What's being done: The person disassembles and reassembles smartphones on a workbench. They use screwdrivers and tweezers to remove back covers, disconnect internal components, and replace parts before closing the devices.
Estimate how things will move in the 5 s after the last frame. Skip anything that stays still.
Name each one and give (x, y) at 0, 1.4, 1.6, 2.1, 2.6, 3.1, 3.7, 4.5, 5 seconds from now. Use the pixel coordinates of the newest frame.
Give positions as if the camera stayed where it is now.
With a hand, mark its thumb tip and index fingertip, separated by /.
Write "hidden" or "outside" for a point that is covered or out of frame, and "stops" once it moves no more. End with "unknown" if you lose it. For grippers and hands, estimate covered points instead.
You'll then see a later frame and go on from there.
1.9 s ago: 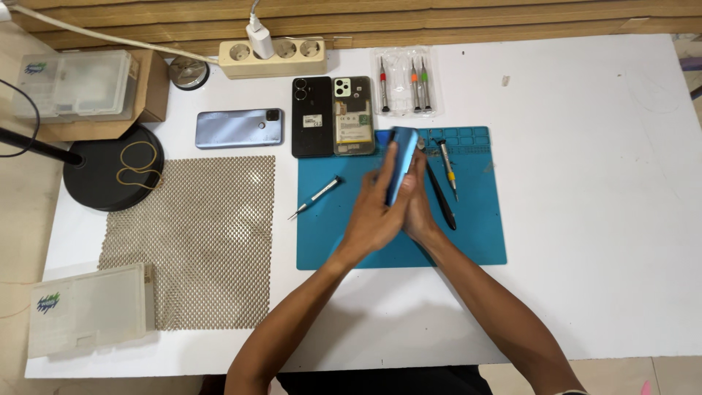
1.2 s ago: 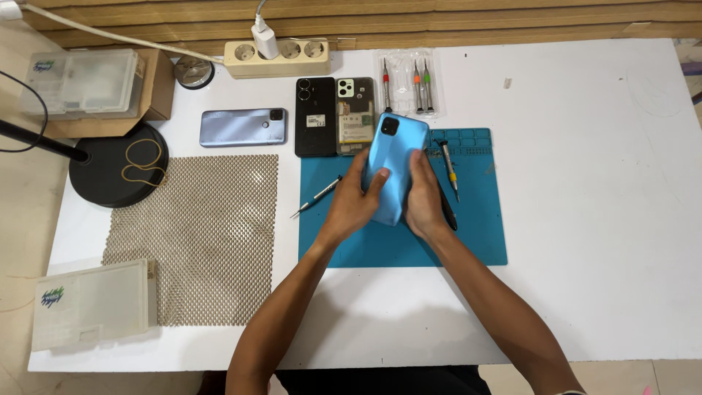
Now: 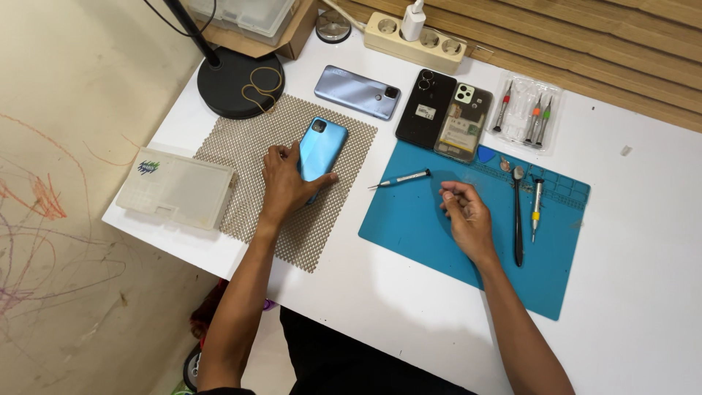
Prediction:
bright blue smartphone: (320, 154) (280, 184) stops
silver screwdriver with teal grip: (400, 179) (359, 177) (359, 177) (356, 180) (353, 183) stops
black smartphone: (426, 109) (426, 109) (426, 109) (426, 109) (405, 112) (405, 110) (467, 154) stops
black phone back cover: (426, 109) (426, 109) (426, 109) (426, 109) (405, 112) (405, 110) (467, 154) stops
left hand: (338, 181)/(297, 145) (353, 178)/(347, 177) (357, 180)/(350, 178) (386, 143)/(354, 126) (393, 141)/(357, 138) (363, 121)/(354, 120) (406, 184)/(400, 164) (414, 196)/(416, 173) (414, 198)/(417, 173)
right hand: (444, 194)/(441, 185) (433, 187)/(431, 179) (432, 187)/(429, 180) (427, 187)/(426, 180) (426, 188)/(425, 181) (427, 188)/(425, 180) (443, 184)/(431, 172) (437, 186)/(439, 166) (440, 188)/(440, 170)

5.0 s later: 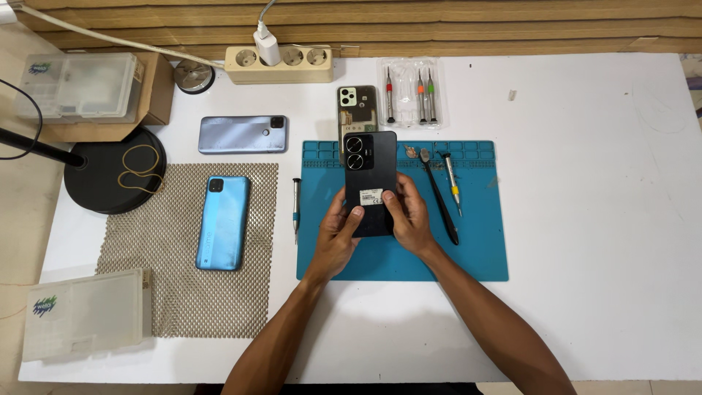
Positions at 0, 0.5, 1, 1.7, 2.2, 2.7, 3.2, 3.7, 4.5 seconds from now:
black smartphone: (371, 184) (363, 191) (359, 192) (359, 193) (362, 193) (358, 191) (350, 186) (340, 179) (347, 181)
black phone back cover: (371, 184) (363, 191) (359, 192) (359, 193) (362, 193) (358, 191) (350, 186) (340, 179) (347, 181)
black cleaning brush: (440, 197) (440, 197) (433, 195) (404, 192) (411, 197) (415, 185) (410, 190) (402, 212) (396, 224)
left hand: (361, 210)/(360, 182) (354, 206)/(357, 187) (355, 203)/(356, 184) (355, 203)/(356, 184) (357, 204)/(358, 184) (352, 203)/(355, 183) (346, 199)/(349, 181) (337, 189)/(339, 174) (344, 192)/(344, 179)
right hand: (386, 194)/(382, 174) (373, 197)/(370, 185) (426, 200)/(435, 186) (409, 196)/(396, 186) (416, 201)/(406, 198) (417, 192)/(409, 187) (413, 197)/(403, 192) (403, 216)/(395, 214) (396, 227)/(390, 227)

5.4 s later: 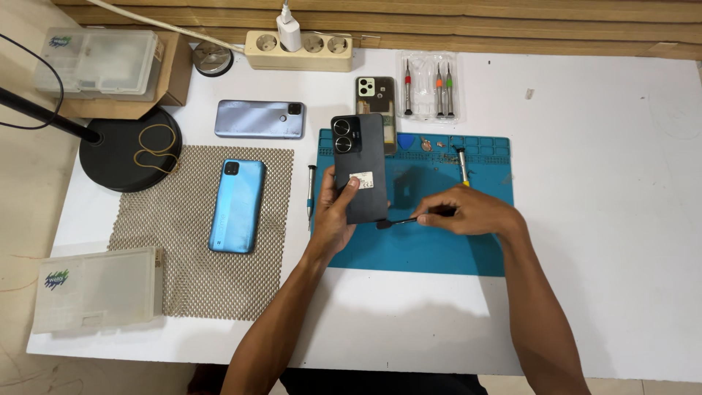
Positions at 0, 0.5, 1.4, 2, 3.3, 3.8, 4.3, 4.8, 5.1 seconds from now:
black smartphone: (360, 168) (376, 181) (378, 183) (378, 185) (395, 198) (394, 195) (395, 196) (389, 192) (389, 192)
black phone back cover: (360, 168) (376, 181) (378, 183) (378, 185) (395, 198) (394, 195) (395, 196) (389, 192) (389, 192)
black cleaning brush: (422, 217) (407, 202) (401, 200) (418, 177) (430, 171) (435, 163) (441, 162) (440, 163) (406, 196)
left hand: (356, 179)/(357, 164) (381, 205)/(369, 160) (381, 206)/(374, 166) (381, 208)/(374, 166) (393, 220)/(391, 177) (391, 219)/(387, 172) (392, 220)/(390, 175) (387, 215)/(383, 171) (388, 215)/(384, 172)
right hand: (420, 222)/(417, 223) (408, 206)/(401, 201) (408, 202)/(396, 192) (419, 183)/(415, 175) (421, 178)/(415, 166) (434, 170)/(432, 156) (437, 166)/(436, 154) (436, 170)/(438, 160) (411, 203)/(405, 191)

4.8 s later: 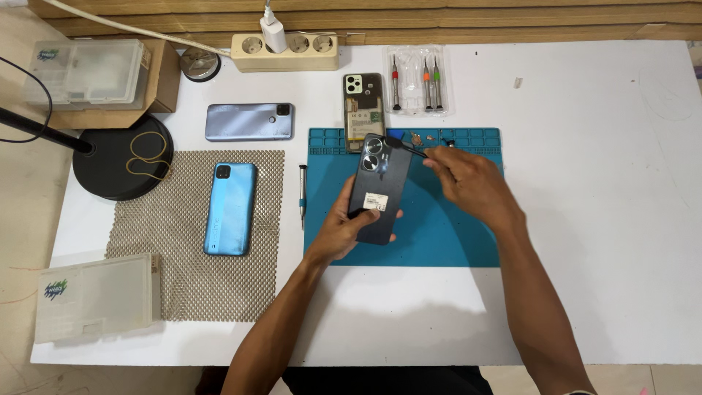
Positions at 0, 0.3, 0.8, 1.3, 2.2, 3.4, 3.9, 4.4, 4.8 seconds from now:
black smartphone: (380, 190) (380, 189) (374, 185) (372, 185) (374, 183) (353, 179) (337, 175) (355, 178) (365, 182)
black phone back cover: (380, 190) (380, 189) (374, 185) (372, 185) (374, 183) (353, 179) (337, 175) (356, 178) (365, 182)
black cleaning brush: (429, 158) (395, 192) (395, 185) (394, 187) (401, 172) (390, 178) (410, 177) (492, 164) (502, 166)
left hand: (379, 213)/(373, 169) (380, 212)/(374, 170) (374, 207)/(367, 167) (373, 209)/(368, 172) (374, 210)/(368, 171) (343, 191)/(347, 165) (336, 181)/(337, 163) (357, 185)/(357, 165) (364, 189)/(365, 167)
right hand: (425, 165)/(427, 155) (402, 199)/(395, 188) (400, 194)/(398, 183) (394, 196)/(394, 187) (401, 178)/(408, 176) (393, 183)/(396, 181) (414, 183)/(413, 181) (477, 164)/(488, 155) (469, 160)/(490, 149)

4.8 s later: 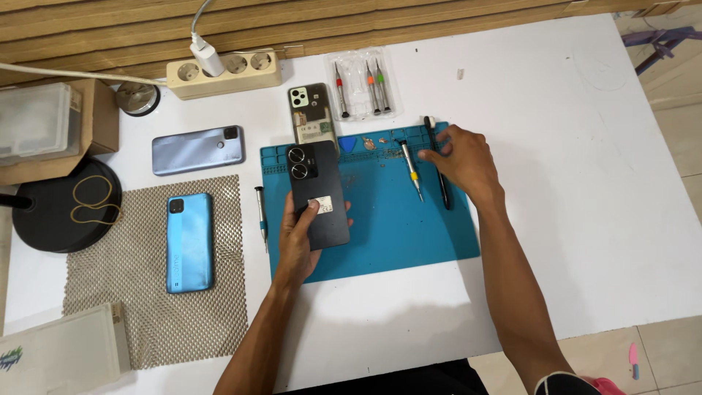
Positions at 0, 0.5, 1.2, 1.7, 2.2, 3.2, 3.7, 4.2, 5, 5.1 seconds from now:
black smartphone: (318, 195) (312, 188) (299, 191) (302, 191) (314, 195) stops
black phone back cover: (318, 195) (311, 188) (348, 165) (377, 144) (458, 137) (457, 148) stops
black cleaning brush: (438, 163) (397, 156) stops
silver screwdriver with yellow grip: (411, 169) (411, 169) (411, 169) (411, 169) (411, 169) (407, 170) (378, 170) (360, 163) stops
left hand: (317, 202)/(316, 180) (279, 202)/(309, 177) (299, 200)/(292, 173) (313, 202)/(303, 180) (321, 205)/(314, 185) stops
right hand: (419, 157)/(438, 143) (310, 245)/(329, 171) (359, 206)/(359, 149) (389, 158)/(380, 137) (465, 149)/(471, 137) (406, 177)/(421, 173) (385, 178)/(391, 177) (367, 172)/(369, 165) (366, 158)/(363, 178) (366, 158)/(358, 172)

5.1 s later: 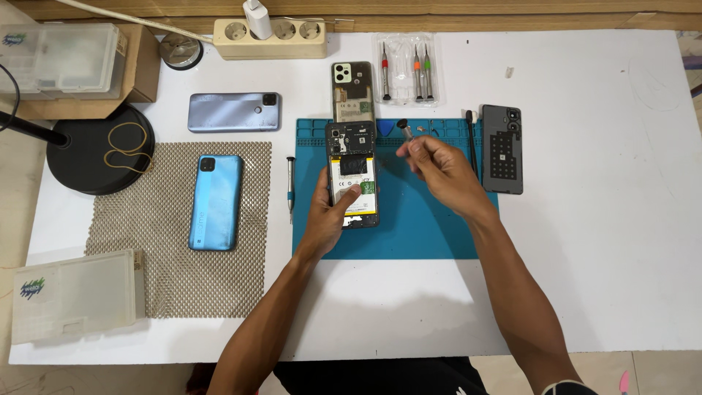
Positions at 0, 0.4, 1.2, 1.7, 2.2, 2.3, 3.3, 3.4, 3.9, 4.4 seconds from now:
black smartphone: (352, 174) (353, 174) (353, 175) (351, 174) (354, 173) (354, 172) (381, 193) (385, 193) stops
silver screwdriver with yellow grip: (412, 143) (409, 144) (433, 135) (427, 140) (420, 144) (418, 145) (441, 171) (441, 172) (445, 161) (442, 148)
right hand: (411, 145)/(399, 158) (412, 144)/(405, 136) (419, 145)/(419, 149) (402, 164)/(412, 161) (400, 170)/(411, 169) (397, 167)/(404, 164) (420, 194)/(441, 193) (422, 199)/(442, 195) (424, 197)/(444, 179) (416, 185)/(436, 162)

